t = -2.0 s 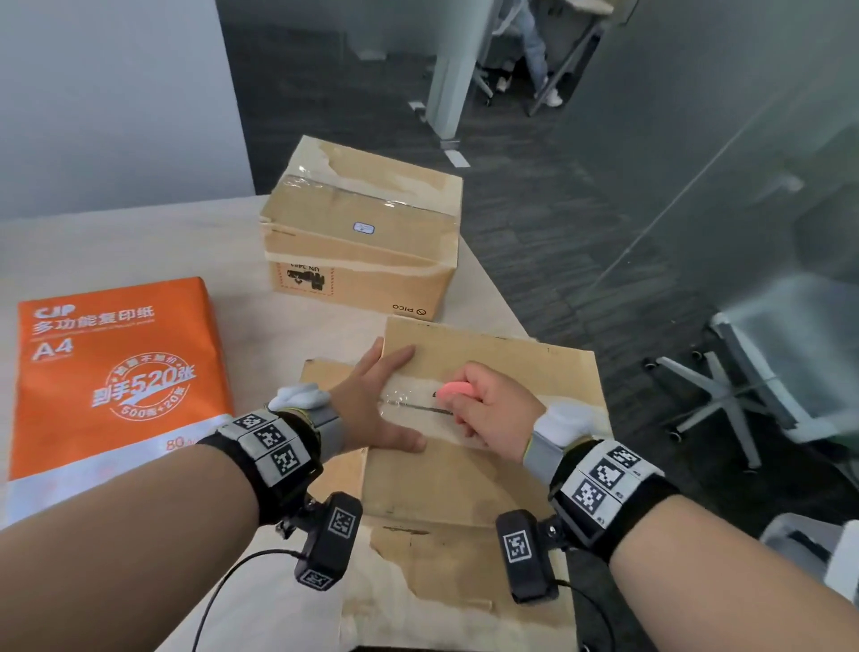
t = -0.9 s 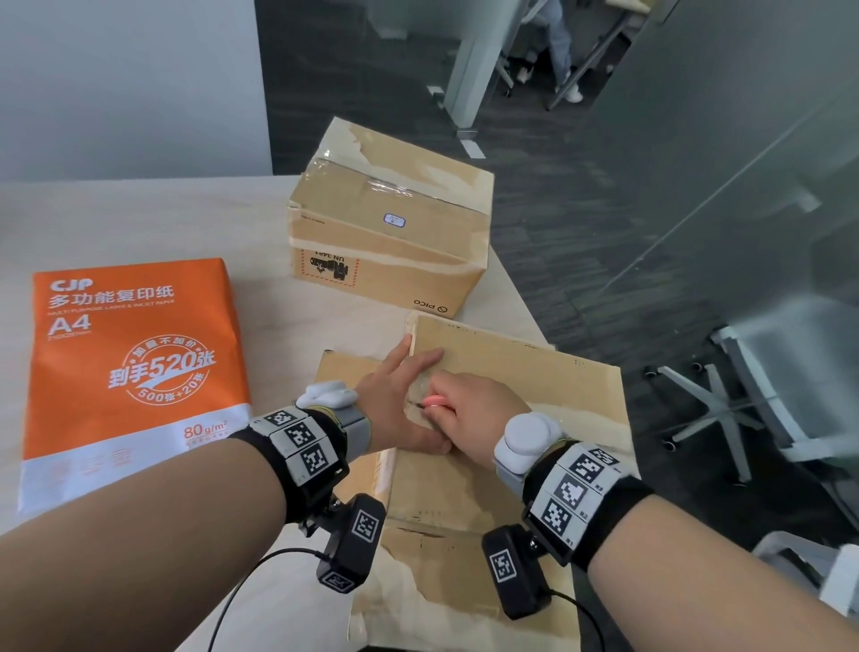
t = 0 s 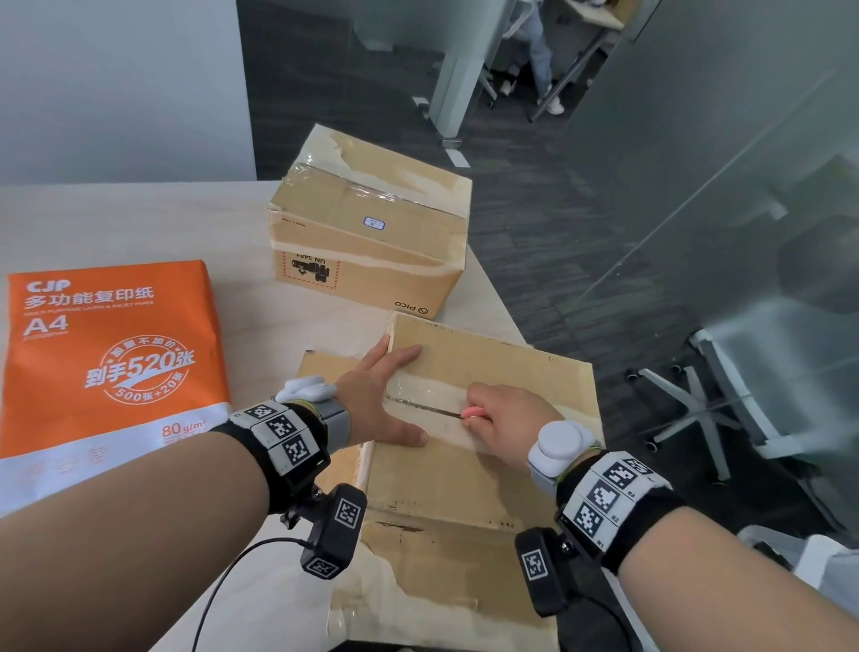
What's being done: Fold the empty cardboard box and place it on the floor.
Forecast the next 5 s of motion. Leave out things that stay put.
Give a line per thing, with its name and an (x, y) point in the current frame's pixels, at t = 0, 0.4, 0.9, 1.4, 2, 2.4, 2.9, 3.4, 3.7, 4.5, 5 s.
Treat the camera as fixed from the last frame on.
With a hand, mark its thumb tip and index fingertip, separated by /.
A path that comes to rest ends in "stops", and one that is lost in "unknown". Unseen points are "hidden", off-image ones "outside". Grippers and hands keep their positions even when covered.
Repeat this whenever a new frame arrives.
cardboard box with loose flaps: (472, 437) (476, 437) (482, 440) (492, 452) (512, 463) (522, 460) (529, 458) (529, 460) (528, 458) (514, 452) (513, 453)
small pink utility knife: (472, 413) (503, 420) (535, 428) (582, 437) (624, 444) (644, 442) (633, 447) (647, 446) (642, 441) (607, 428) (613, 428)
left hand: (424, 443)/(419, 346) (421, 443)/(419, 347) (424, 442)/(413, 345) (432, 431)/(434, 350) (589, 497)/(564, 408) (599, 496)/(598, 429) (618, 516)/(591, 441) (615, 521)/(585, 448) (616, 521)/(577, 445) (594, 504)/(566, 444) (595, 503)/(567, 443)
right hand: (468, 414)/(477, 415) (499, 422)/(511, 426) (533, 427)/(538, 431) (582, 432)/(587, 441) (620, 440)/(634, 455) (632, 444)/(634, 456) (630, 441)/(617, 449) (646, 435)/(634, 446) (633, 432)/(630, 443) (600, 435)/(611, 445) (604, 431)/(629, 446)

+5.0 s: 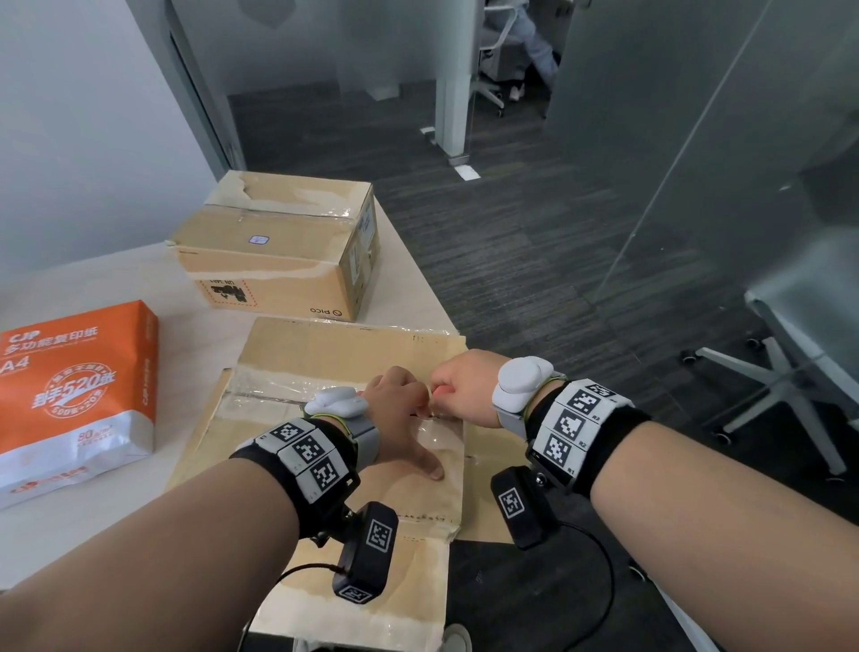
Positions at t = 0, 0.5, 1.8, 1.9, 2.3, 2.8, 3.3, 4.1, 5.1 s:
small pink utility knife: (440, 390) (435, 390) (461, 397) (466, 397) (480, 396) (480, 412) (484, 427) (482, 422) (478, 431)
left hand: (441, 475)/(425, 416) (440, 477)/(423, 417) (440, 476)/(419, 418) (439, 475)/(420, 417) (443, 469)/(441, 413) (438, 454)/(435, 418) (439, 441)/(443, 427) stops
right hand: (436, 395)/(453, 406) (436, 395)/(449, 408) (455, 398)/(467, 412) (459, 398)/(471, 414) (461, 400)/(467, 412) (472, 405)/(466, 413) (479, 417)/(474, 432) (467, 418)/(480, 432) (466, 430)/(480, 436)

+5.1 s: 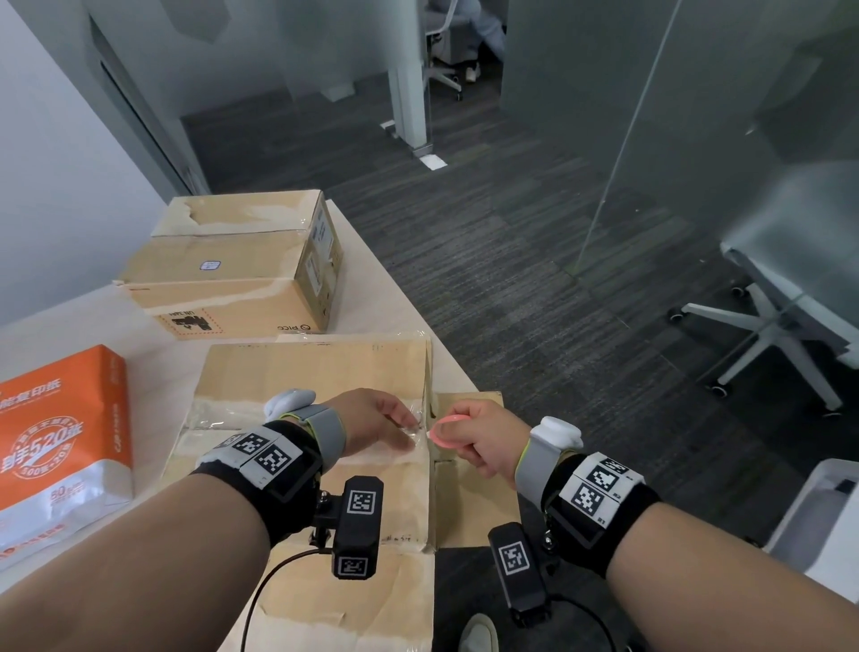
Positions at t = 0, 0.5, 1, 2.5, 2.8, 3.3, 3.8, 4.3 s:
cardboard box with loose flaps: (314, 446) (312, 446) (312, 446) (313, 444) (314, 446) (309, 447) (314, 448) (273, 447)
small pink utility knife: (448, 429) (448, 442) (465, 404) (444, 403) (446, 407) (457, 414) (384, 375) (225, 410)
left hand: (411, 445)/(413, 432) (409, 439)/(414, 434) (403, 430)/(396, 381) (401, 414)/(395, 397) (402, 417)/(397, 403) (389, 414)/(386, 407) (266, 441)/(237, 378) (207, 413)/(223, 404)
right hand: (437, 430)/(451, 434) (436, 446)/(445, 452) (455, 405)/(468, 416) (436, 400)/(443, 413) (435, 409)/(449, 416) (449, 411)/(456, 416) (369, 371)/(374, 383) (204, 409)/(240, 393)

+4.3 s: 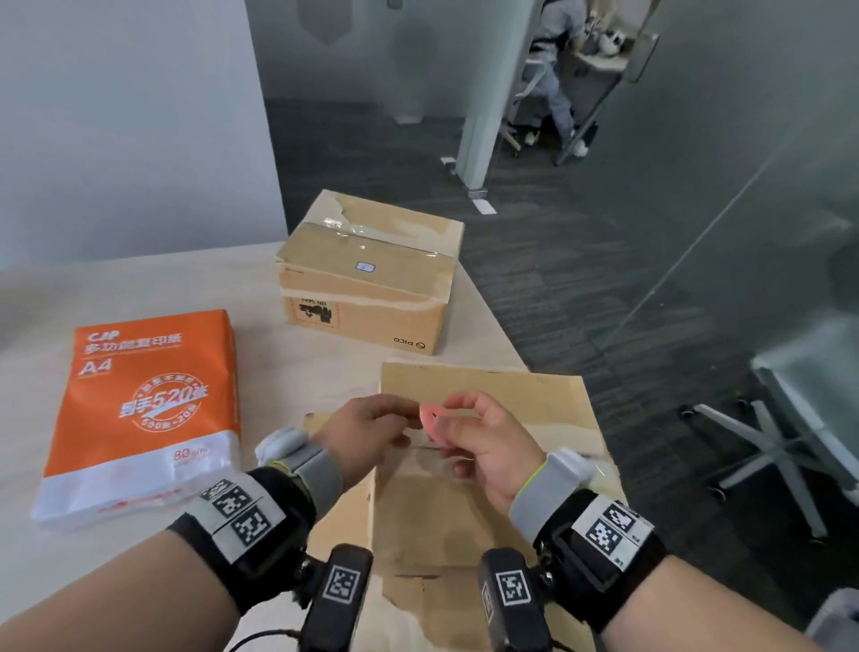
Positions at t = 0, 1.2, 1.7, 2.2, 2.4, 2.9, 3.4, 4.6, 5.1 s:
cardboard box with loose flaps: (483, 470) (455, 460) (456, 460) (458, 463) stops
small pink utility knife: (435, 422) (348, 426) (340, 423) (352, 425) (350, 431) (355, 457) (333, 437) (351, 415) (354, 439)
left hand: (404, 418)/(426, 415) (359, 428)/(361, 426) (361, 433)/(336, 423) (367, 431)/(340, 421) (366, 437)/(341, 424) (368, 453)/(345, 435) (343, 430)/(317, 420) (357, 405)/(333, 408) (366, 428)/(340, 425)
right hand: (426, 418)/(440, 408) (378, 500)/(414, 453) (370, 496)/(414, 470) (369, 495)/(410, 472) (371, 495)/(408, 469) (370, 492)/(408, 466) (425, 439)/(413, 406) (407, 442)/(387, 374) (411, 440)/(389, 379)

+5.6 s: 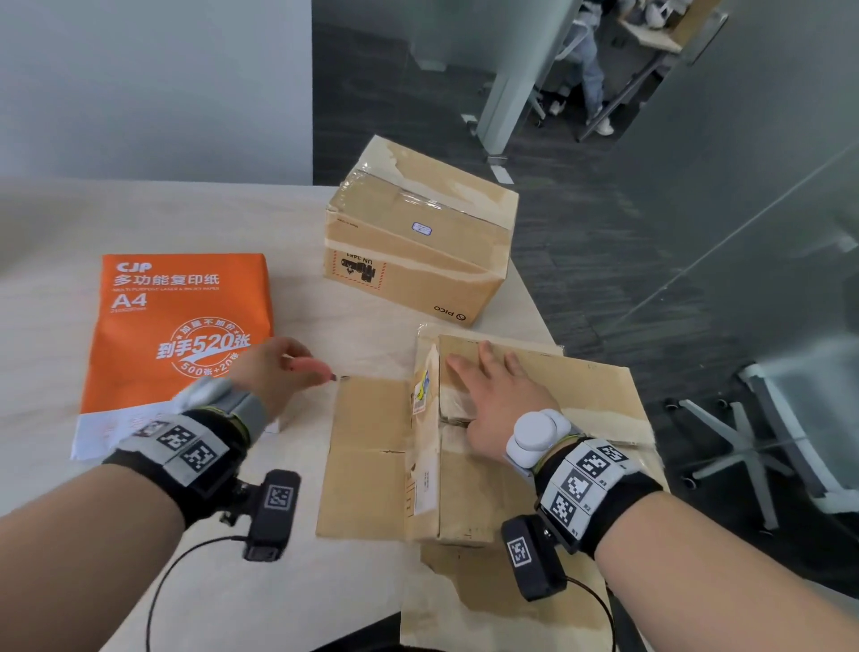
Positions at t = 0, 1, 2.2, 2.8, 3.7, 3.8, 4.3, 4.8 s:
cardboard box with loose flaps: (529, 446) (522, 441) (465, 448) (466, 417) (463, 409) (443, 420) (474, 417) (635, 402)
small pink utility knife: (309, 367) (224, 385) stops
left hand: (335, 369)/(314, 366) (454, 411)/(450, 401) (550, 614)/(528, 590) (560, 594)/(569, 486) (571, 450)/(555, 407) (572, 438)/(552, 403) (671, 410)/(680, 405) outside
right hand: (468, 419)/(451, 355) (485, 417)/(481, 376) (683, 528)/(658, 511) (660, 521)/(690, 530) (785, 518)/(727, 491) (791, 539)/(732, 517) (834, 575)/(789, 537) outside

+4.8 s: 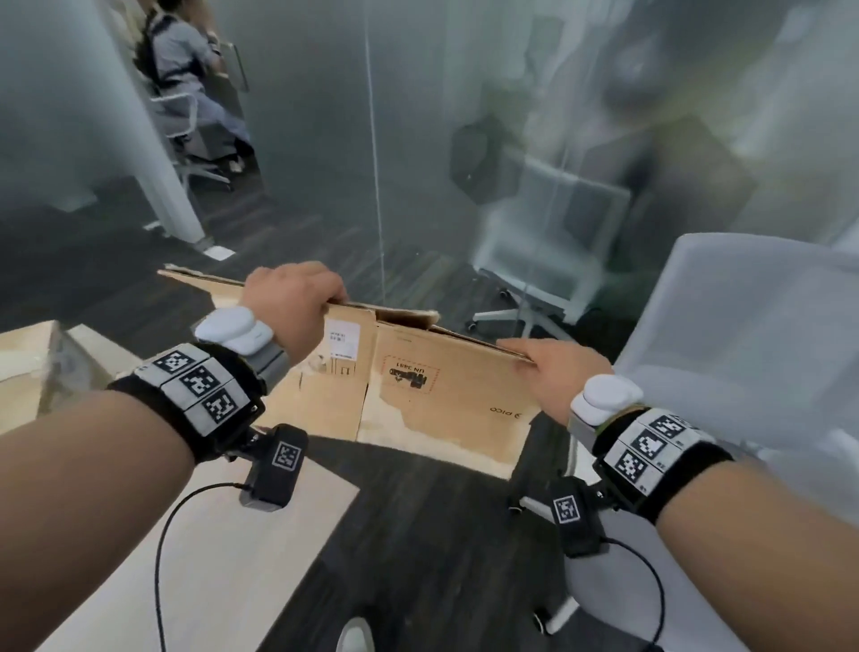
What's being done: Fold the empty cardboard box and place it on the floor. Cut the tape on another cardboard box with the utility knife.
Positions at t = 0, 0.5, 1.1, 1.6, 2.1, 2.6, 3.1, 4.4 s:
cardboard box with loose flaps: (376, 376) (455, 347) (437, 408) stops
taped cardboard box with small blue-edged sticker: (40, 374) (40, 374) (40, 374) (40, 374) (40, 374) (40, 374) (38, 419) (191, 532)
left hand: (316, 301)/(340, 305) (377, 325)/(384, 318) (336, 396)/(334, 401) outside outside outside outside outside
right hand: (520, 356)/(494, 335) (500, 380)/(512, 347) (439, 399)/(437, 390) (154, 505)/(130, 510) outside outside outside outside

